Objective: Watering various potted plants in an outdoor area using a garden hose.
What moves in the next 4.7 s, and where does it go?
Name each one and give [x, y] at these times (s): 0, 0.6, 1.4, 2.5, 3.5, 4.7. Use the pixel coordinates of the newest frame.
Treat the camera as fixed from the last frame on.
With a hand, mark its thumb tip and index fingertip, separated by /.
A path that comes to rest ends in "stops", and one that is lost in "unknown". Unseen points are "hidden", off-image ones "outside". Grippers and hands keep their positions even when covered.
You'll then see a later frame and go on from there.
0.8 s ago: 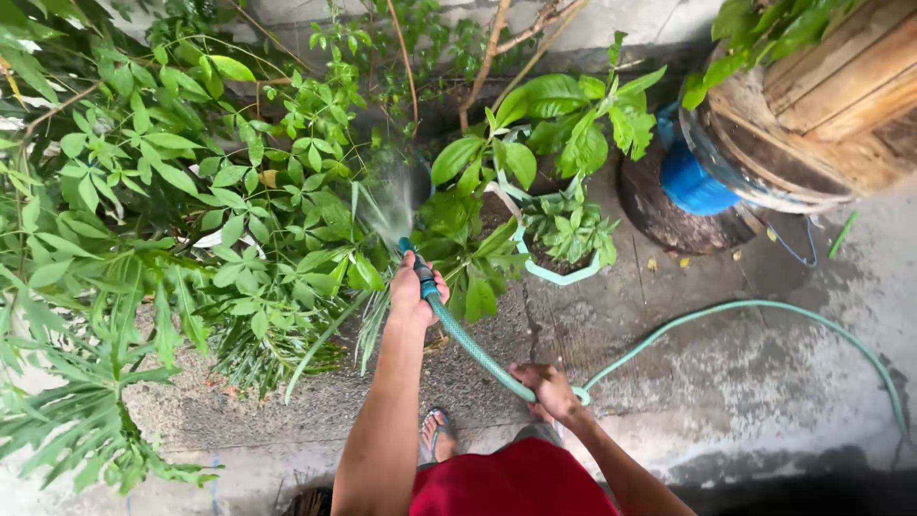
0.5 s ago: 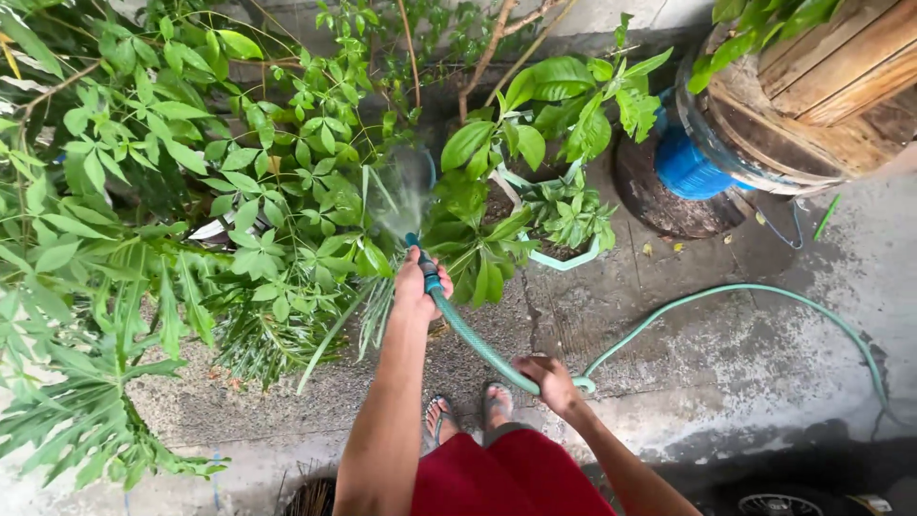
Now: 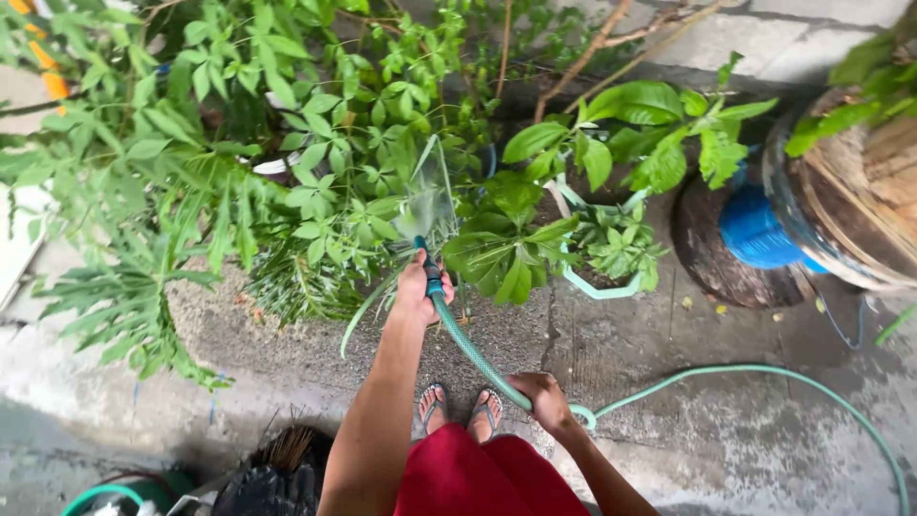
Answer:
green garden hose with spray nozzle: [461, 341] [481, 359] [485, 399] [534, 393] [553, 404] [165, 442]
left hand: [420, 248]/[438, 267] [467, 257]/[480, 280] [578, 304]/[576, 331] [589, 410]/[579, 410] [607, 387]/[602, 402] [244, 339]/[244, 352]
right hand: [515, 386]/[509, 385] [540, 394]/[541, 404] [580, 456]/[571, 455] [577, 412]/[567, 414] [624, 419]/[615, 409] [543, 413]/[539, 417]

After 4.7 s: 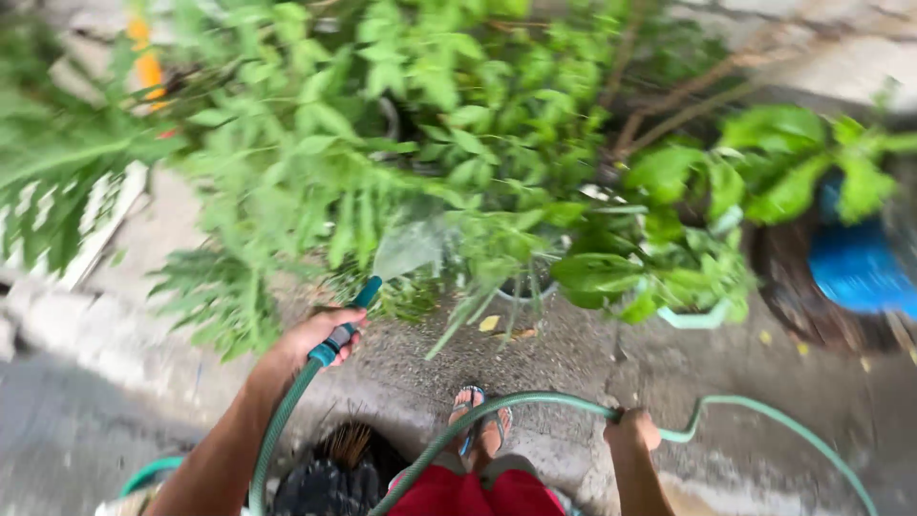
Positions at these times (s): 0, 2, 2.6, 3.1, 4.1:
green garden hose with spray nozzle: [284, 410] [80, 278] [69, 262] [26, 363] [5, 397]
left hand: [363, 313]/[361, 326] [137, 210]/[138, 218] [95, 231]/[92, 237] [52, 328]/[54, 333] [14, 374]/[21, 378]

